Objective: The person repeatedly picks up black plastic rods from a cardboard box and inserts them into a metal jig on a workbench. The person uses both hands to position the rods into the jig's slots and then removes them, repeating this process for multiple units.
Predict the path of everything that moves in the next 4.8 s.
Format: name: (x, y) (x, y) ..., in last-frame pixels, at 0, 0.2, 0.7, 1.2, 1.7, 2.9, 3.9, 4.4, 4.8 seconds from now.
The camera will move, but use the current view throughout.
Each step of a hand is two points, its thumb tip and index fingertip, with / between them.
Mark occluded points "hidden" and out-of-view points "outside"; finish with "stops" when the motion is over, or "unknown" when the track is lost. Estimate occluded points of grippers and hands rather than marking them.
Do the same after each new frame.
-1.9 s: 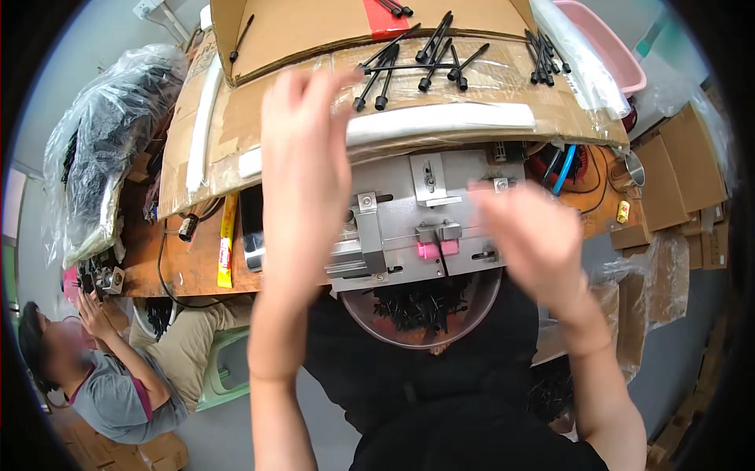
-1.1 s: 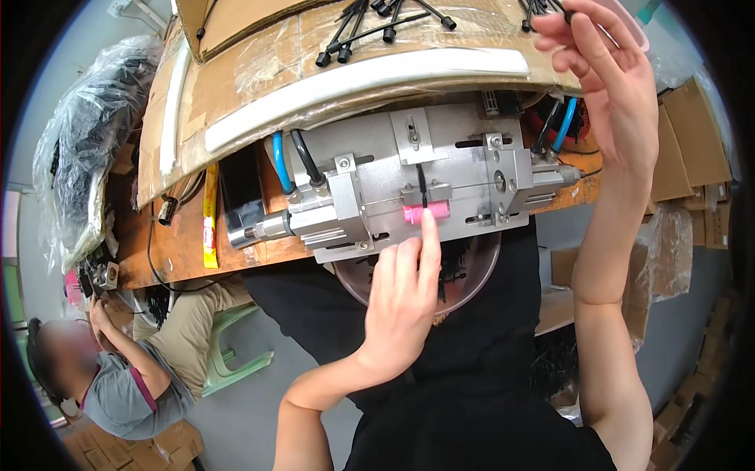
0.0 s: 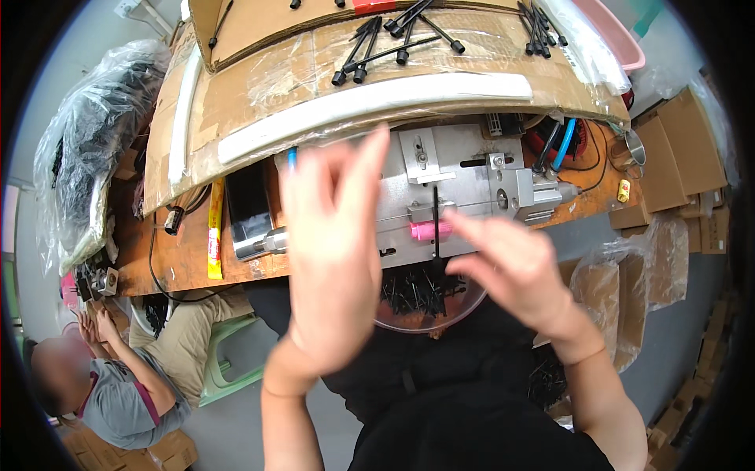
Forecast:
black plastic rod: (367, 53) (358, 59) (333, 79) (432, 200) hidden hidden hidden hidden hidden
black plastic rod: (407, 40) (407, 40) (487, 41) (590, 65) (431, 217) hidden hidden hidden hidden
black plastic rod: (350, 55) (350, 55) (350, 55) (350, 55) (350, 55) (350, 55) (350, 55) (289, 65) (421, 207)
black plastic rod: (390, 52) (390, 52) (390, 52) (390, 52) (390, 52) (390, 52) (390, 52) (381, 30) (563, 26)
left hand: (367, 195)/(383, 136) (346, 56)/(359, 39) (321, 181)/(333, 118) (426, 270)/(430, 221) (415, 292)/(401, 235) (486, 296)/(484, 279) (291, 100)/(302, 82) (282, 105)/(284, 83) (415, 286)/(423, 229)
right hand: (459, 255)/(450, 203) (447, 21)/(435, 9) outside (589, 102)/(577, 78) (441, 276)/(438, 230) (503, 328)/(506, 316) (587, 128)/(588, 125) (393, 29)/(393, 22) (566, 40)/(549, 19)

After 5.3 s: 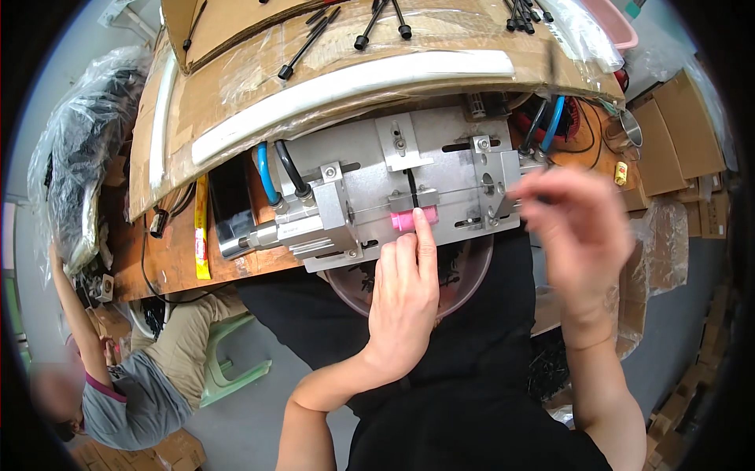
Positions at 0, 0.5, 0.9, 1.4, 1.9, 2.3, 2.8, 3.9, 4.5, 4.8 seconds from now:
black plastic rod: (551, 88) (425, 204) (397, 282) hidden hidden hidden hidden hidden hidden hidden
black plastic rod: (302, 49) (302, 49) (291, 46) (314, 91) (421, 186) (423, 185) (422, 186) hidden hidden hidden
black plastic rod: (370, 25) (370, 25) (370, 25) (370, 25) (481, 55) (593, 123) (524, 204) hidden hidden hidden
small black tip: (315, 16) (315, 16) (315, 16) (315, 16) (315, 16) (315, 16) (315, 16) (315, 16) (389, 15) (444, 21)
left hand: (413, 273)/(420, 210) (399, 286)/(396, 223) (299, 63)/(308, 40) (337, 209)/(323, 124) (430, 265)/(430, 212) (420, 262)/(425, 206) (421, 264)/(425, 206) (448, 339)/(450, 312) (368, 192)/(390, 156) outside
right hand: (531, 206)/(544, 159) (437, 264)/(428, 217) (433, 344)/(420, 333) (410, 40)/(406, 35) (552, 16)/outside (571, 194)/(584, 163) (507, 249)/(521, 199) (400, 25)/(387, 20) outside (541, 14)/(539, 9)

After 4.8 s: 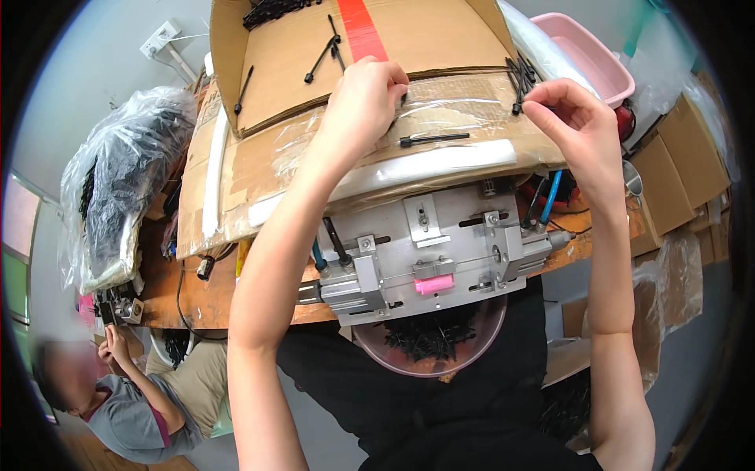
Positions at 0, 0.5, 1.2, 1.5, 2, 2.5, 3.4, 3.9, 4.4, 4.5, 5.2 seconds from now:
black plastic rod: (433, 139) (439, 192) (444, 282) (458, 332) (437, 264) hidden hidden hidden hidden hidden hidden
small black tip: (452, 132) (529, 166) (479, 236) (464, 280) (434, 247) hidden hidden hidden hidden hidden hidden
small black tip: (362, 119) (362, 119) (362, 119) (362, 119) (362, 119) (388, 126) (522, 118) (450, 199) (456, 263) (455, 268) (434, 248)
black plastic rod: hidden hidden hidden hidden hidden hidden (424, 133) (437, 239) (462, 298) (460, 302) (437, 264)
left hand: (401, 87)/(400, 80) (413, 191)/(413, 178) (419, 325)/(416, 296) (456, 363)/(452, 324) (440, 319)/(439, 279) (433, 313)/(440, 260) (410, 182)/(423, 127) (432, 298)/(438, 254) (456, 361)/(464, 313) (462, 359)/(464, 314) (446, 316)/(442, 276)
right hand: (527, 105)/(526, 99) (524, 163)/(508, 154) (476, 239)/(467, 237) (461, 296)/(446, 281) (510, 253)/(495, 239) (401, 113)/(395, 110) (514, 127)/(509, 117) (453, 196)/(445, 190) (457, 272)/(456, 262) (454, 278)/(453, 270) (521, 247)/(508, 235)

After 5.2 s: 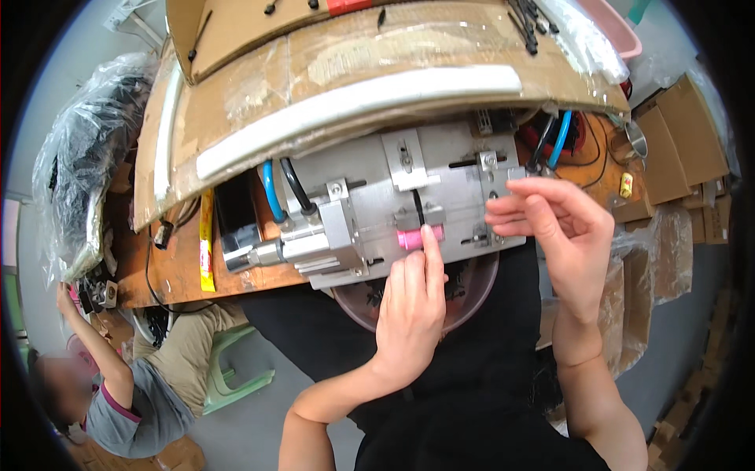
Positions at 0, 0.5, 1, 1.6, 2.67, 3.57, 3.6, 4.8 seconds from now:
small black tip: (381, 18) (493, 24) (604, 62) (509, 124) hidden hidden hidden hidden
black plastic rod: hidden hidden hidden (483, 160) (439, 242) (439, 254) (439, 254) hidden
black plastic rod: hidden hidden (518, 16) (518, 16) (518, 16) (518, 16) outside (416, 206)
left hand: (432, 276)/(426, 228) (457, 210)/(468, 140) (499, 45)/(498, 32) (422, 245)/(476, 179) (424, 316)/(444, 260) (537, 66)/(542, 38) (537, 57)/(536, 32) (415, 285)/(421, 227)
right hand: (526, 195)/(509, 179) outside (611, 62)/(605, 54) (510, 111)/(486, 114) (454, 219)/(438, 206) (595, 178)/(579, 170) (598, 179)/(582, 172) (613, 213)/(591, 206)

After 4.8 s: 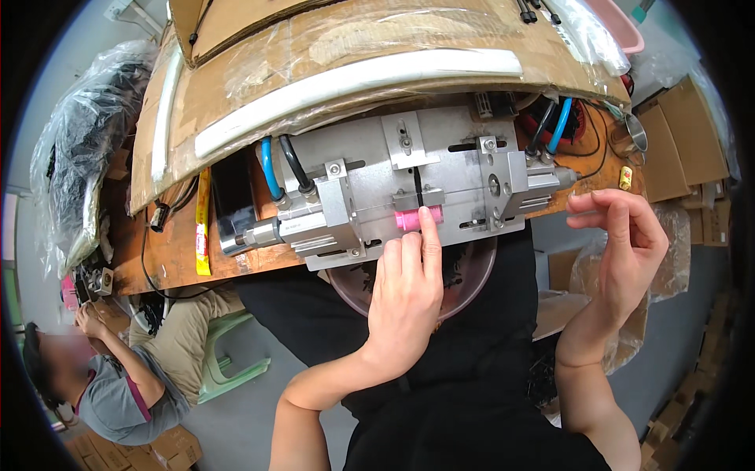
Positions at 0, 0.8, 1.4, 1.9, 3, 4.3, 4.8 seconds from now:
black plastic rod: (523, 9) (523, 9) (523, 9) (509, 10) (289, 52) (428, 199) (421, 192)
small black tip: hidden hidden hidden (343, 41) (312, 92) (426, 176) (420, 179)
left hand: (414, 268)/(422, 209) (270, 27)/(280, 16) outside (327, 39)/(322, 32) (280, 99)/(284, 85) (435, 281)/(436, 227) (428, 264)/(426, 210)

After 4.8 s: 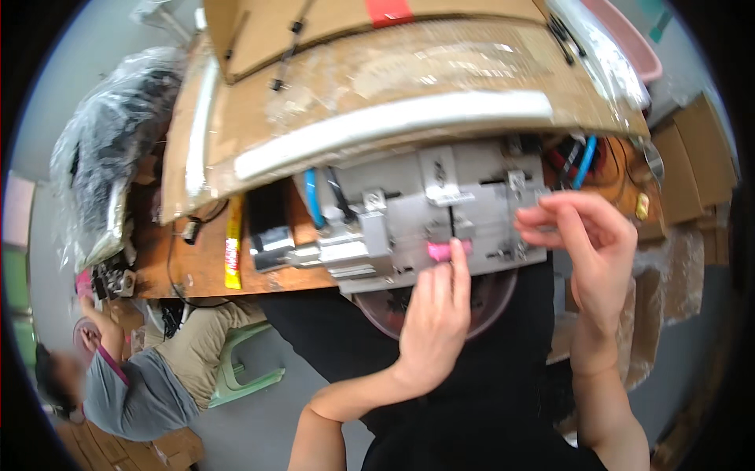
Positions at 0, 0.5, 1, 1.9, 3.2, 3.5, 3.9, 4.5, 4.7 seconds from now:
black plastic rod: (236, 35) (240, 13) (243, 38) (449, 219) hidden hidden hidden hidden hidden
black plastic rod: (285, 61) (285, 61) (285, 61) (285, 61) (285, 61) (285, 61) (363, 100) (450, 220) (447, 221)
black plastic rod: (312, 5) (312, 5) (364, 39) (358, 56) (358, 56) (358, 56) (351, 46) (599, 111) (537, 220)
black plastic rod: hidden outside outside (611, 102) (452, 233) (456, 232) hidden hidden hidden
left hand: (454, 289)/(455, 240) (231, 47)/(239, 36) (229, 85)/(239, 63) (442, 295)/(454, 240) (422, 326)/(428, 271) (330, 200)/(358, 162) (310, 129)/(335, 112) (452, 290)/(455, 241) (446, 293)/(447, 242)
right hand: (557, 205)/(539, 195) outside (368, 22)/(360, 23) (622, 156)/(616, 126) (456, 291)/(455, 245) (463, 273)/(449, 226) (372, 38)/(351, 42) (606, 163)/(594, 132) (519, 257)/(529, 221)

